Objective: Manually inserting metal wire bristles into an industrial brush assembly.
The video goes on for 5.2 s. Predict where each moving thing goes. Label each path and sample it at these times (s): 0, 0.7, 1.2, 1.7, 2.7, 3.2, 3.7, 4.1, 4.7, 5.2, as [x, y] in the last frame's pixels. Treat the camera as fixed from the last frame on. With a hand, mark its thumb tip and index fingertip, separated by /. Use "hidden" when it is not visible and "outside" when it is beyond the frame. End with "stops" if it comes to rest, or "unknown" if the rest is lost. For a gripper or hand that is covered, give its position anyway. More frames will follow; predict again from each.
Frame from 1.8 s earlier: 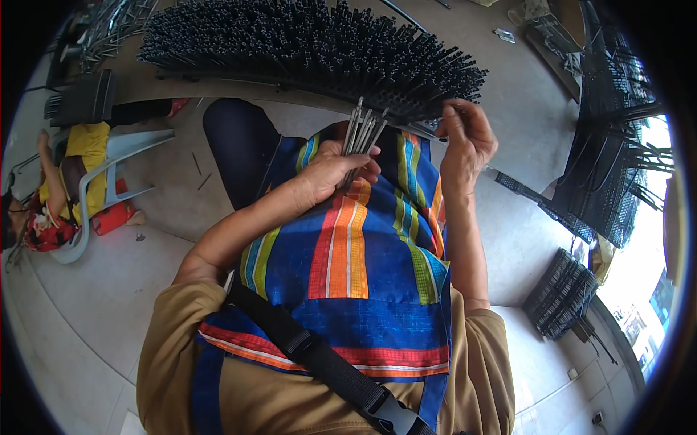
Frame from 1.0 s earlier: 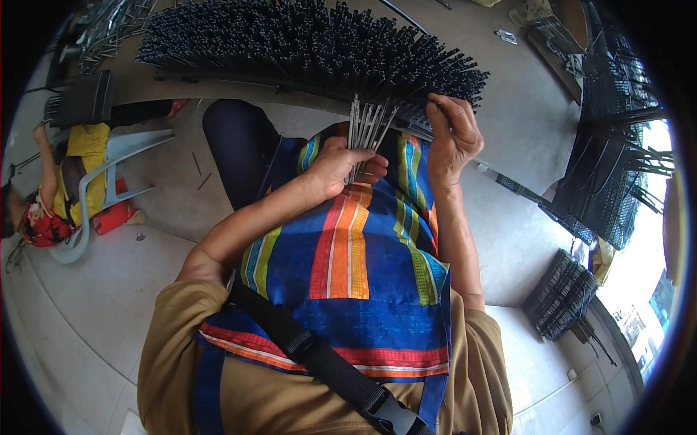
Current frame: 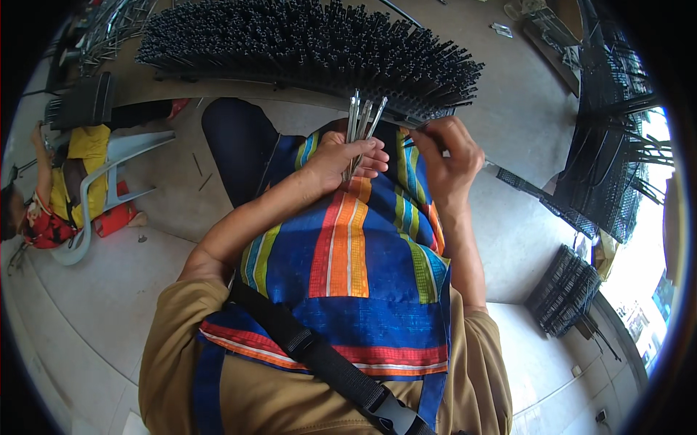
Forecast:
small bunch of thin metal rods: [359, 130] [362, 130] [363, 127] [366, 129] [370, 129] [373, 137] [352, 129] stops
left hand: [375, 140]/[381, 145] [371, 154]/[380, 148] [374, 141]/[382, 140] [375, 144]/[382, 142] [375, 144]/[382, 139] [377, 158]/[388, 151] [362, 138]/[370, 132] stops
right hand: [422, 128]/[424, 130] [423, 129]/[417, 127] [419, 130]/[417, 132] [444, 101]/[448, 100] [422, 91]/[428, 83] [394, 127]/[397, 132] [414, 96]/[420, 91] [382, 139]/[381, 126] [399, 97]/[404, 86] [400, 88]/[408, 75]

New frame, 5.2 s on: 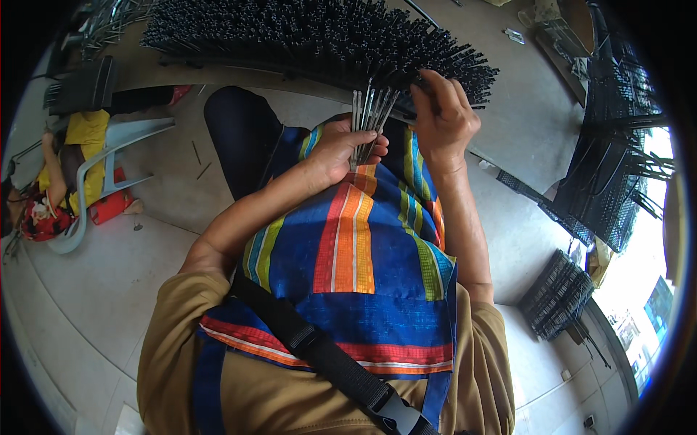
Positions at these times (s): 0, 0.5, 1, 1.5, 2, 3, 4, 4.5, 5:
small bunch of thin metal rods: [367, 123] [374, 126] [367, 124] [368, 125] [368, 127] [379, 133] [369, 136] [349, 123] [344, 126]
left hand: [375, 134]/[380, 130] [377, 143]/[385, 141] [374, 138]/[380, 136] [377, 133]/[384, 127] [374, 134]/[381, 131] [386, 146]/[393, 141] [376, 155]/[385, 151] [362, 135]/[368, 133] [350, 141]/[354, 143]
right hand: [417, 87]/[426, 75] [421, 101]/[429, 96] [413, 95]/[419, 76] [438, 105]/[440, 106] [446, 102]/[453, 100] [406, 122]/[411, 119] [394, 126]/[395, 127] [402, 113]/[400, 114] [401, 85]/[407, 80]

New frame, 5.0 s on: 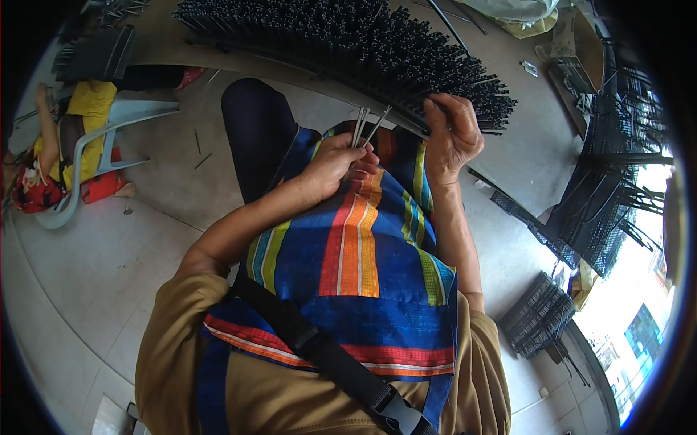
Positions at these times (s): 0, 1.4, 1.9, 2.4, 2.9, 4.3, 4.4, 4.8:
small bunch of thin metal rods: [362, 133] [377, 134] [370, 137] [367, 130] [367, 127] [390, 141] [392, 142] hidden
left hand: [366, 148]/[370, 151] [378, 149]/[391, 148] [377, 142]/[386, 150] [373, 142]/[383, 146] [373, 142]/[382, 145] [391, 157]/[402, 155] [393, 158]/[402, 156] [384, 153]/[389, 151]
right hand: [427, 103]/[434, 99] [400, 119]/[402, 116] [447, 104]/[450, 103] [449, 102]/[456, 102] [450, 99]/[456, 100] [403, 126]/[403, 122] [409, 125]/[407, 123] [461, 110]/[466, 109]

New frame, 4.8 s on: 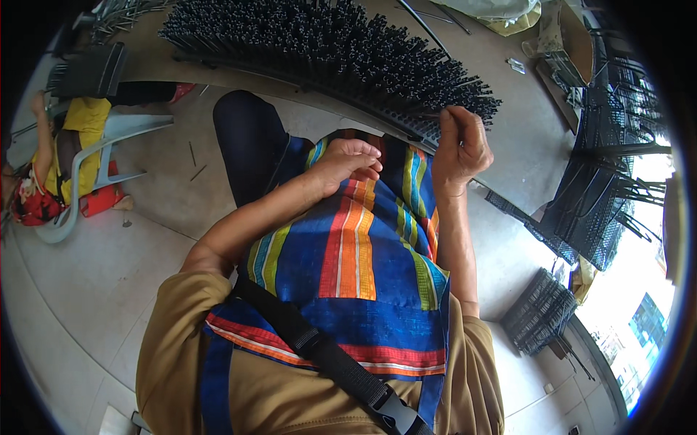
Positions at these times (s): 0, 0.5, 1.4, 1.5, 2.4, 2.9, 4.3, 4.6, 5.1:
thick bunch of thin metal rods: hidden hidden hidden hidden hidden hidden outside [491, 78] [416, 179]
left hand: [374, 159]/[379, 157] [367, 158]/[373, 155] [386, 172]/[391, 174] [381, 175]/[386, 178] [366, 145]/[375, 146] outside outside [496, 100]/[502, 91] [408, 214]/[424, 201]
right hand: [446, 112]/[451, 111] [415, 116]/[420, 99] [409, 120]/[409, 110] [407, 119]/[409, 112] [418, 155]/[420, 145] [403, 173]/[406, 170] [409, 172]/[410, 169] [459, 174]/[458, 170] [429, 188]/[448, 153]

